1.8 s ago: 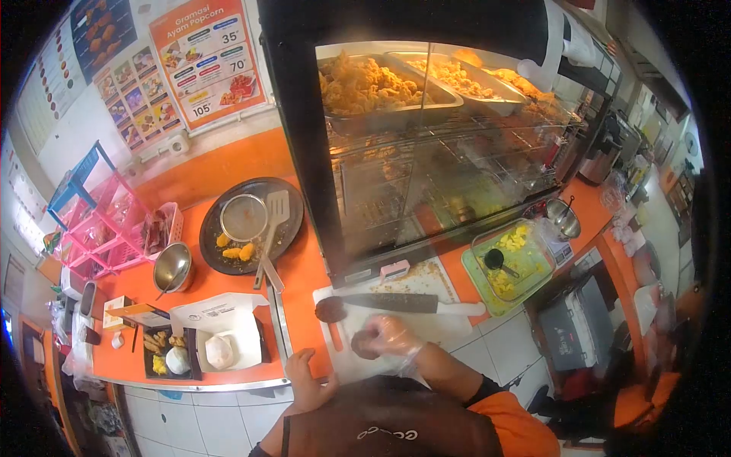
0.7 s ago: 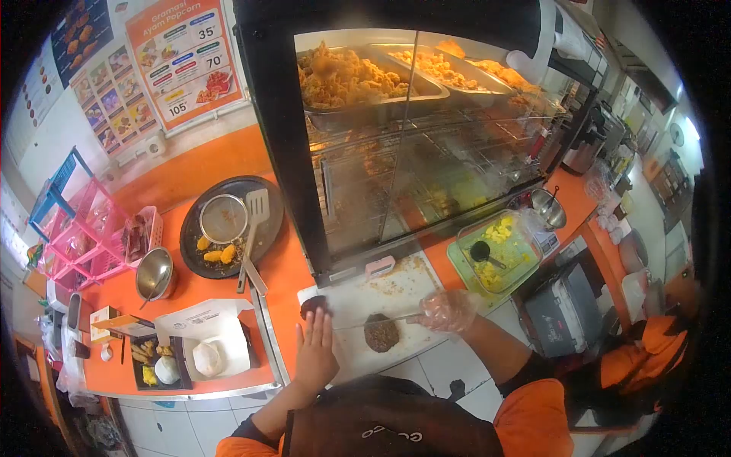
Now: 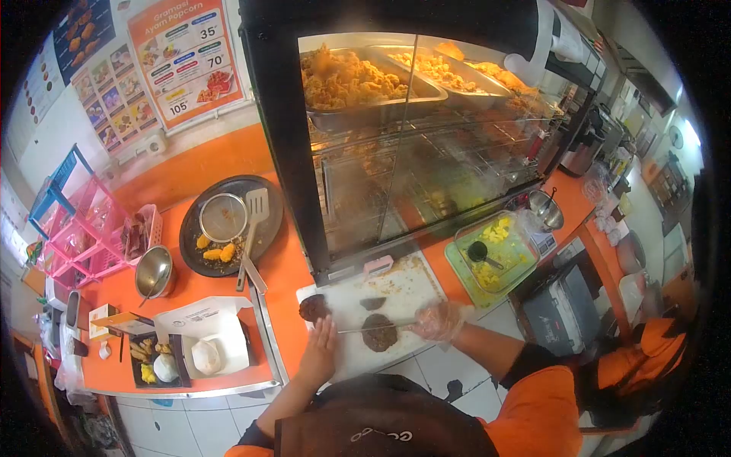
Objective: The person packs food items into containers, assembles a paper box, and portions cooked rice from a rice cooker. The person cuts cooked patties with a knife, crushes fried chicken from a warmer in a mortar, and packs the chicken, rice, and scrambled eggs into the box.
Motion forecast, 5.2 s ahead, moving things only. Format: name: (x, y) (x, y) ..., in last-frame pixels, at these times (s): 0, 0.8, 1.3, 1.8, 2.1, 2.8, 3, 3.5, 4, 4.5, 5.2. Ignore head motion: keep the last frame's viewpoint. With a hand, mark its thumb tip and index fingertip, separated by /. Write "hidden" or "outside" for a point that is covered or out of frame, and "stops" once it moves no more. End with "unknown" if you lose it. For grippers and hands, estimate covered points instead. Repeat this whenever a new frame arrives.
cooked brown patty: (378, 332) (378, 332) (378, 332) (378, 332) (370, 335) (267, 340) (256, 342) (235, 347) stops
white-handled kitchen knife: (394, 326) (392, 335) (379, 336) (386, 287) stops
left hand: (331, 351)/(332, 325) (323, 350)/(329, 321) (310, 356)/(307, 323) (280, 377)/(272, 353) (269, 384)/(261, 362) (232, 401)/(219, 382) (223, 412)/(208, 396) (245, 413)/(228, 404) (422, 333)/(419, 314) (437, 344)/(437, 324) (456, 249)/(468, 216)
right hand: (407, 330)/(415, 317) (405, 342)/(424, 338) (394, 345)/(413, 338) (384, 310)/(389, 285) (376, 354)/(358, 318) (265, 349)/(246, 336) (225, 354)/(211, 343) (303, 330)/(288, 321) (506, 265)/(513, 239) (512, 264)/(519, 248) (531, 268)/(537, 254)

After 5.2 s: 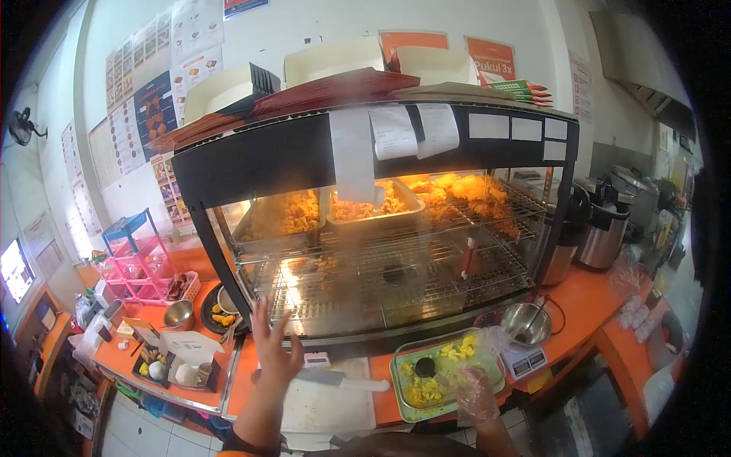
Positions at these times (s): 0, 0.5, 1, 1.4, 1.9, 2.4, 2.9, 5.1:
long white order receipt: (353, 155) (353, 155) (227, 266) (172, 319) (187, 321) (166, 303) (197, 346) hidden
left hand: (292, 337)/(292, 313) (330, 189)/(306, 154) (226, 284)/(212, 265) (172, 321)/(166, 308) (194, 354)/(173, 307) (176, 321)/(154, 294) (179, 338)/(176, 324) (251, 426)/(222, 409)
right hand: (457, 388)/(464, 374) (472, 396)/(480, 382) (471, 384)/(466, 378) (402, 393)/(398, 377) (402, 393)/(399, 383) (396, 396)/(395, 384) (394, 404)/(399, 389) (424, 402)/(424, 392)

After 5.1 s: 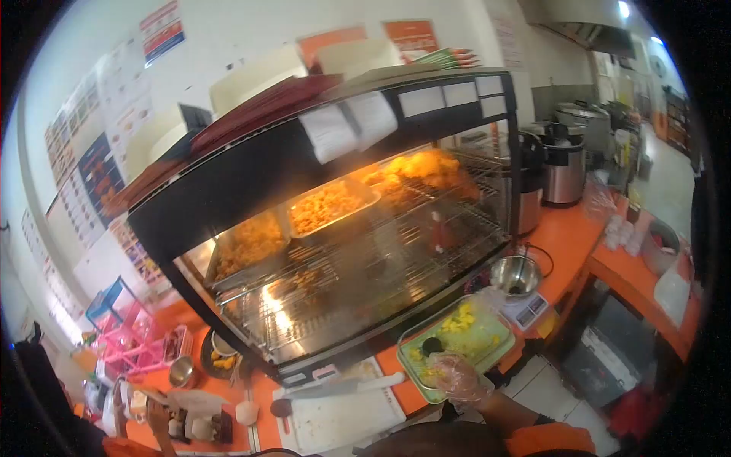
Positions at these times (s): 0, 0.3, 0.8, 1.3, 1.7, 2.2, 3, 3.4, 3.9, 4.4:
red paper food box: (268, 103) (268, 103) (268, 103) (268, 103) (268, 103) (268, 103) (262, 103) (281, 99) (281, 87) (275, 96)
left hand: (283, 456)/(249, 450) (292, 411)/(263, 402) (305, 241)/(280, 221) (246, 138)/(230, 110) (143, 173)/(137, 173) (133, 191)/(135, 185) (193, 128)/(192, 114) (237, 110)/(239, 108) (250, 91)/(234, 104) (268, 111)/(246, 112)
right hand: (443, 380)/(439, 371) (478, 376)/(479, 367) (486, 371)/(491, 357) (505, 365)/(511, 352) (501, 366)/(507, 354) (496, 366)/(500, 355) (490, 374)/(493, 362) (498, 379)/(500, 371) (506, 385)/(509, 370) (499, 385)/(503, 370)

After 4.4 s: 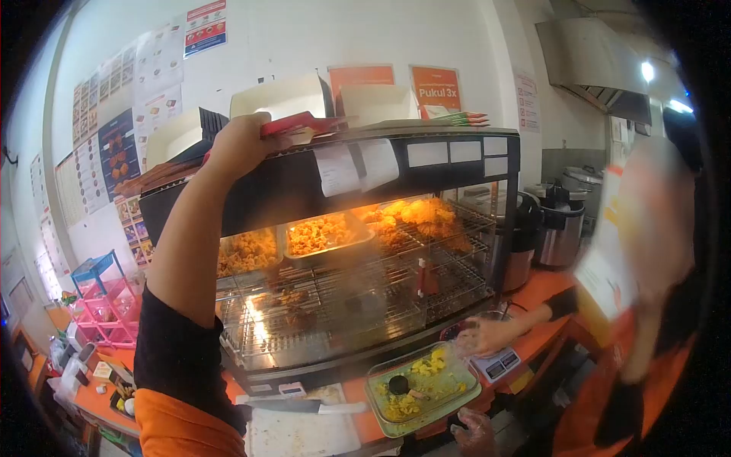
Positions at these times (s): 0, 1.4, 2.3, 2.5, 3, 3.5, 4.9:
curled white order receipt: (337, 169) (337, 169) (337, 169) (338, 166) (341, 181) (337, 181) (365, 162)
red paper food box: (297, 125) (366, 404) (443, 393) (453, 395) (447, 393) (445, 389) (555, 347)
left hand: (287, 140)/(268, 135) (326, 425)/(327, 418) (341, 194)/(317, 180) (330, 175)/(323, 180) (332, 180)/(332, 196) (330, 186)/(330, 200) (440, 332)/(433, 324)
right hand: (456, 428)/(462, 415) (399, 411)/(391, 410) (466, 416)/(461, 411) (471, 429)/(473, 418) (470, 426)/(472, 414) (476, 419)/(475, 405) (567, 359)/(565, 355)

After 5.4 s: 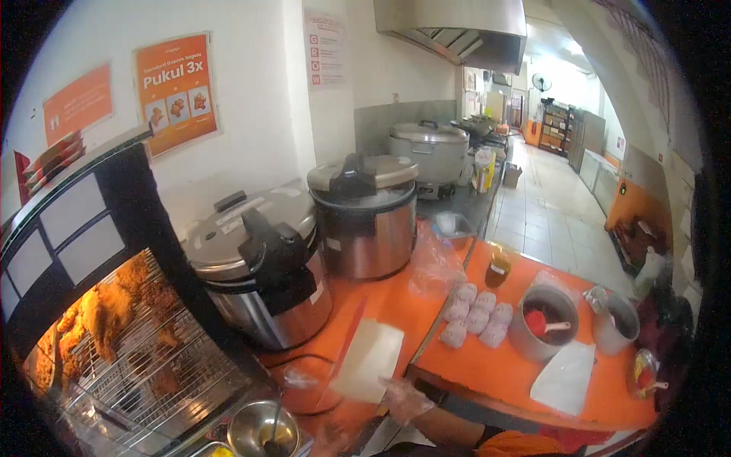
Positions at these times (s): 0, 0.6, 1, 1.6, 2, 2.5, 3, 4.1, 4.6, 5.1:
red paper food box: (367, 359) (376, 332) stops
steel rice cooker lid with black handle: (363, 174) (363, 174) (364, 167) (359, 140) (359, 143) (362, 175) stops
paper-wrapped rice ball: hidden hidden hidden hidden (387, 175) (403, 254) (365, 283) (376, 294) (376, 330) (333, 363)
left hand: (339, 422)/(333, 416) (364, 330)/(360, 321) (359, 187)/(359, 168) (353, 130)/(353, 117) (352, 137)/(353, 123) (364, 194)/(361, 178) (370, 287)/(362, 287) (383, 303)/(362, 289) (375, 341)/(368, 332) (341, 372)/(304, 357)
right hand: (382, 382)/(370, 383) (412, 189)/(414, 172) (409, 169)/(411, 161) (380, 186)/(371, 183) (396, 184)/(380, 176) (426, 250)/(389, 248) (382, 284)/(366, 253) (389, 301)/(372, 285) (379, 328)/(365, 317) (355, 378)/(344, 361)

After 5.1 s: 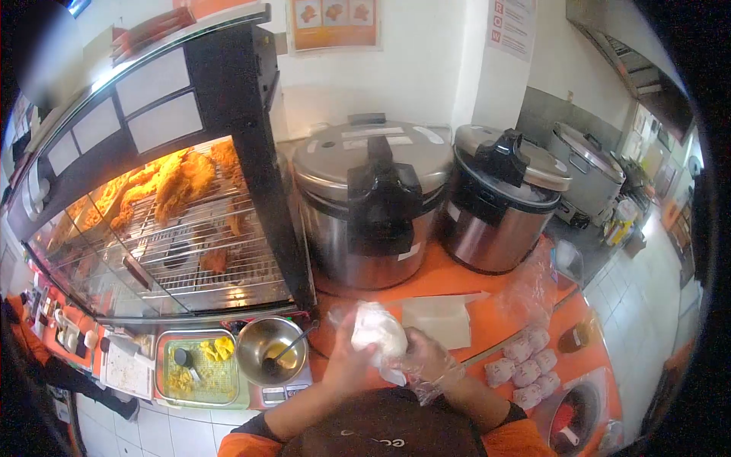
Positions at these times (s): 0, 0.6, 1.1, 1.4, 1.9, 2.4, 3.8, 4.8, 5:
paper-wrapped rice ball: (378, 335) (382, 345) (387, 351) (386, 350) (383, 348) (274, 348) (215, 409) (154, 434) (163, 443)
left hand: (378, 349)/(355, 312) (376, 360)/(364, 314) (366, 360)/(369, 319) (370, 366)/(368, 318) (369, 367)/(359, 316) (287, 372)/(276, 338) (201, 417)/(212, 397) (156, 455)/(149, 437) outside/(157, 446)
right hand: (385, 363)/(390, 338) (384, 368)/(400, 331) (404, 358)/(391, 338) (405, 361)/(396, 337) (402, 359)/(390, 332) (292, 371)/(290, 339) (223, 373)/(216, 379) (224, 367)/(219, 388) (225, 369)/(221, 388)

